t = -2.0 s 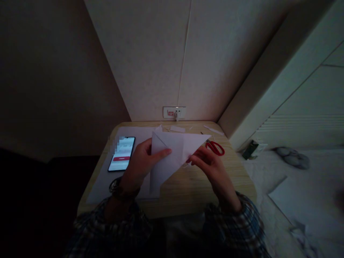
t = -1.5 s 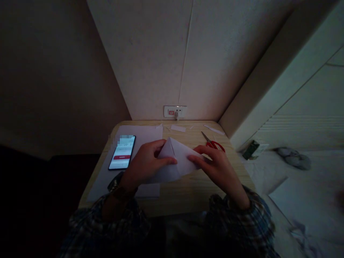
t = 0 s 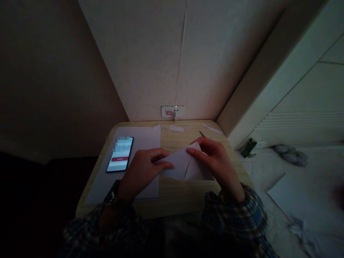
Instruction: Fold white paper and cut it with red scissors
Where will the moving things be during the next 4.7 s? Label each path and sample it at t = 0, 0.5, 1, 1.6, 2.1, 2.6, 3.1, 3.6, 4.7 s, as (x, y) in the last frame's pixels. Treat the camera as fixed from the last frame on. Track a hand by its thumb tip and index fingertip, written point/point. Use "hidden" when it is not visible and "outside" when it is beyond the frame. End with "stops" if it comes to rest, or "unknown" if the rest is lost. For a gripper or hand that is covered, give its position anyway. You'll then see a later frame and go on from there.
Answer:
folded white paper: (185, 164) (186, 167) (183, 171) (186, 173) (173, 158) (172, 165) (174, 168) (174, 167) (181, 167)
left hand: (173, 162)/(172, 165) (172, 161)/(172, 166) (180, 159)/(176, 165) (176, 161)/(177, 159) (158, 144)/(153, 148) (167, 145)/(154, 152) (165, 145)/(152, 152) (175, 152)/(170, 148) (169, 155)/(174, 141)
right hand: (187, 150)/(190, 152) (190, 147)/(197, 156) (181, 153)/(185, 157) (185, 153)/(188, 157) (189, 150)/(192, 155) (178, 159)/(184, 164) (181, 158)/(184, 166) (180, 156)/(184, 163) (181, 155)/(186, 161)

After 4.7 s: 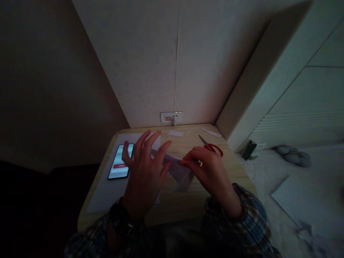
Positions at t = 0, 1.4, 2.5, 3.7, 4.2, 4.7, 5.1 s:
folded white paper: (179, 172) (181, 174) (187, 182) (185, 199) (182, 185) (179, 196) (182, 195)
left hand: (167, 160)/(172, 147) (179, 163)/(177, 168) (188, 163)/(187, 166) (184, 169)/(184, 174) (181, 163)/(179, 166) (180, 173)/(178, 172) (180, 173)/(178, 165)
right hand: (180, 160)/(184, 166) (182, 159)/(185, 164) (190, 165)/(193, 169) (189, 172)/(194, 180) (183, 164)/(185, 168) (182, 171)/(185, 175) (181, 168)/(184, 172)

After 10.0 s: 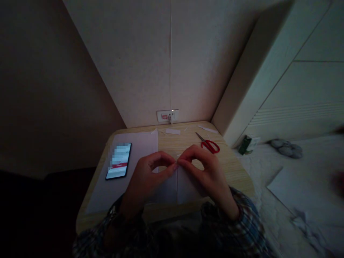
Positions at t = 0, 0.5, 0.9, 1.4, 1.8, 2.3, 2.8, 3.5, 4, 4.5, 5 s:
folded white paper: (178, 186) (176, 181) (176, 179) (175, 150) (181, 153) (175, 155) (175, 156) (178, 153) (182, 154) (187, 150) (187, 151)
left hand: (178, 164)/(175, 166) (175, 164)/(173, 163) (174, 163)/(173, 165) (154, 145)/(150, 144) (164, 158)/(159, 154) (167, 166)/(165, 165) (169, 164)/(168, 161) (170, 166)/(170, 165) (171, 166)/(169, 167) (164, 164)/(159, 174) (169, 163)/(164, 166)
right hand: (178, 160)/(180, 164) (177, 164)/(183, 168) (176, 162)/(180, 166) (193, 153)/(195, 141) (187, 154)/(189, 159) (186, 157)/(189, 162) (187, 156)/(191, 163) (195, 151)/(196, 162) (195, 150)/(195, 160) (199, 148)/(198, 158) (199, 149)/(199, 158)

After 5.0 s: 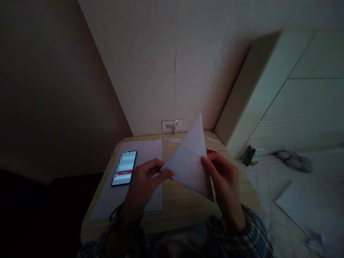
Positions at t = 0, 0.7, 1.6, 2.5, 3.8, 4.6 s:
folded white paper: (191, 160) (191, 158) (193, 158) (188, 161) (178, 172) (173, 173)
left hand: (174, 170)/(169, 173) (173, 165)/(165, 170) (171, 161)/(168, 161) (173, 174)/(166, 161) (167, 171)/(166, 171) (166, 164)/(165, 164)
right hand: (202, 158)/(202, 167) (203, 158)/(202, 165) (206, 159)/(205, 167) (198, 160)/(198, 169) (188, 168)/(190, 178) (185, 170)/(187, 179)

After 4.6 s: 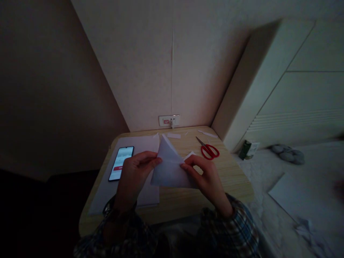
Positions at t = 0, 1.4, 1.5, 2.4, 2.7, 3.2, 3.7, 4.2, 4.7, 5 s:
folded white paper: (170, 167) (172, 174) (173, 173) (178, 157) (172, 154) (167, 155) (168, 160) (173, 160) (179, 132) (169, 140)
left hand: (163, 158)/(162, 158) (162, 145)/(160, 144) (162, 145)/(160, 142) (166, 160)/(164, 159) (160, 157)/(157, 158) (160, 157)/(157, 155) (163, 160)/(157, 153) (161, 161)/(159, 160) (152, 139)/(151, 140) (136, 145)/(131, 149)
right hand: (182, 164)/(184, 172) (184, 168)/(186, 176) (185, 167)/(187, 176) (190, 156)/(189, 165) (184, 158)/(183, 162) (185, 158)/(181, 167) (187, 158)/(184, 171) (188, 163)/(189, 171) (196, 138)/(194, 144) (193, 141)/(186, 153)

